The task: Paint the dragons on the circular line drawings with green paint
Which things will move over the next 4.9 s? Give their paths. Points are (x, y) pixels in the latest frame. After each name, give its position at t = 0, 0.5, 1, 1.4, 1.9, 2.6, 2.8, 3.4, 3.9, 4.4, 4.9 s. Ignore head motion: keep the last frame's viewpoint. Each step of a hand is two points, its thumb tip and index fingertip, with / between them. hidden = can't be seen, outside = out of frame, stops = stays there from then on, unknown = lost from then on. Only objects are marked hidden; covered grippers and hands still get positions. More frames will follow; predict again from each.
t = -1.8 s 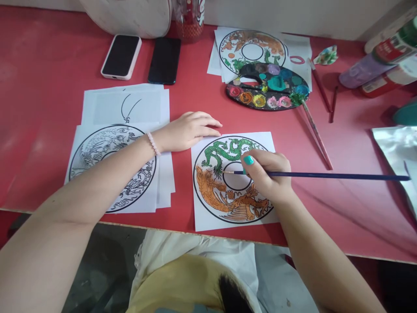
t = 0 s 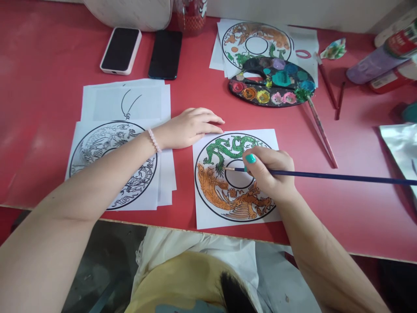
blue paintbrush: (323, 176) (322, 176) (321, 176) (320, 175) (367, 169) (353, 143) (338, 140) (333, 136) stops
sheet with green dragon and orange phoenix: (238, 177) (239, 178) (239, 177) (237, 177) (237, 176) (230, 175) (228, 174) stops
left hand: (211, 132)/(225, 135) (211, 132)/(225, 136) (210, 132)/(225, 136) (211, 132)/(224, 135) (207, 132)/(220, 134) (213, 136)/(219, 135) (213, 134)/(218, 135) (210, 134)/(212, 137) (208, 133)/(220, 132) stops
right hand: (246, 155)/(254, 175) (247, 153)/(254, 172) (246, 153)/(253, 173) (247, 151)/(255, 172) (306, 125)/(293, 154) (339, 106)/(308, 135) (329, 105)/(300, 133) (326, 106)/(301, 131) (318, 105)/(296, 131) (316, 105)/(295, 132) (312, 106)/(293, 132)

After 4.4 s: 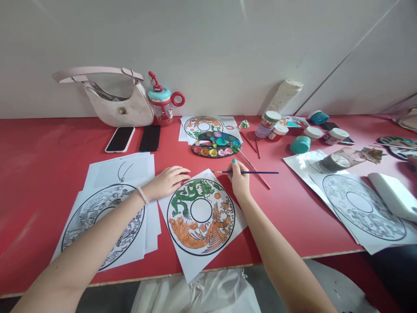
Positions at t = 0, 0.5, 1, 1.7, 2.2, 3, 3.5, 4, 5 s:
blue paintbrush: (246, 172) (246, 172) (242, 174) (243, 161) (242, 160) (242, 157) (246, 157) (247, 157) (226, 178)
right hand: (232, 158)/(231, 173) (231, 159)/(230, 173) (228, 161)/(228, 165) (241, 160)/(239, 158) (240, 160)/(238, 156) (241, 159)/(238, 154) (245, 159)/(242, 154) (248, 159)/(244, 154) (223, 170)/(224, 180)

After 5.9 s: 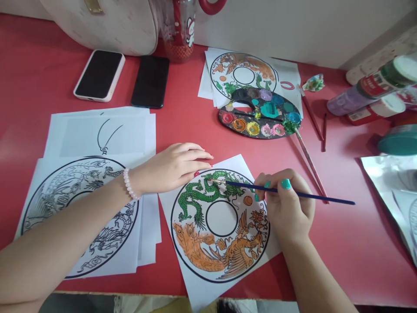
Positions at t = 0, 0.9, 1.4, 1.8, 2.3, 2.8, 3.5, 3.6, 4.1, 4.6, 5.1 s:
blue paintbrush: (284, 192) (283, 192) (292, 193) (288, 193) (293, 194) (294, 195) (292, 199) (288, 199) stops
right hand: (279, 178)/(269, 190) (280, 177)/(271, 192) (286, 177)/(279, 194) (285, 177)/(277, 193) (286, 177)/(279, 194) (286, 178)/(279, 195) (286, 181)/(278, 198) (284, 183)/(275, 199) stops

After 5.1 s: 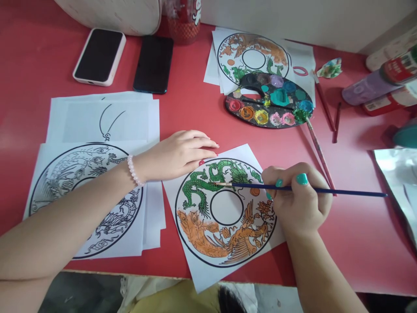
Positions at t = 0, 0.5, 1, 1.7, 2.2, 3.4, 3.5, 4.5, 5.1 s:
blue paintbrush: (300, 190) (304, 190) (307, 190) (308, 190) (308, 190) (274, 199) (276, 199) (278, 201) (282, 205)
right hand: (293, 172)/(282, 189) (296, 173)/(284, 189) (298, 172)/(288, 191) (298, 172)/(287, 191) (297, 172)/(287, 190) (262, 191)/(252, 196) (262, 191)/(252, 196) (265, 193)/(255, 197) (265, 195)/(254, 198)

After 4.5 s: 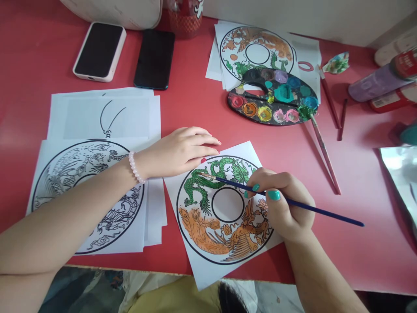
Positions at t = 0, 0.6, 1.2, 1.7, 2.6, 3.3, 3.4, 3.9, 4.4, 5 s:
blue paintbrush: (282, 199) (286, 203) (294, 207) (331, 208) hidden (300, 207) (301, 207) (281, 203) (281, 199) (285, 195)
right hand: (268, 190)/(259, 195) (268, 193)/(257, 195) (274, 193)/(262, 197) (306, 185)/(288, 194) unknown

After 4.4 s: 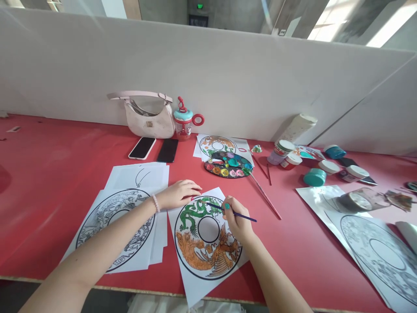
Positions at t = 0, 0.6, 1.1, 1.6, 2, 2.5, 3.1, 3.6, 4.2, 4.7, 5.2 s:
blue paintbrush: (229, 211) (232, 210) (234, 207) (235, 188) (236, 179) (229, 158) (224, 161) (235, 153) (241, 152) (241, 152) (237, 153)
sheet with green dragon and orange phoenix: (208, 231) (208, 231) (208, 231) (207, 223) (208, 223) (208, 222) (210, 219) (209, 203) (219, 151) (220, 147) (221, 144)
black paint palette: (228, 165) (228, 165) (228, 165) (228, 165) (228, 165) (227, 164) (228, 164) (233, 157) stops
left hand: (192, 197)/(202, 196) (192, 197)/(203, 196) (192, 197)/(203, 195) (193, 191)/(200, 190) (183, 214)/(189, 191) (177, 226)/(180, 200) (179, 222)/(180, 206) (185, 183)/(180, 166) (206, 136)/(202, 131) (211, 166)/(210, 149) (211, 159)/(209, 146)
right hand: (224, 204)/(224, 212) (227, 202)/(226, 210) (231, 200)/(230, 209) (229, 197)/(223, 189) (223, 192)/(227, 185) (218, 173)/(222, 165) (215, 171)/(218, 165) (223, 163)/(230, 157) (229, 160)/(238, 156) (229, 161)/(238, 157) (225, 163)/(231, 157)

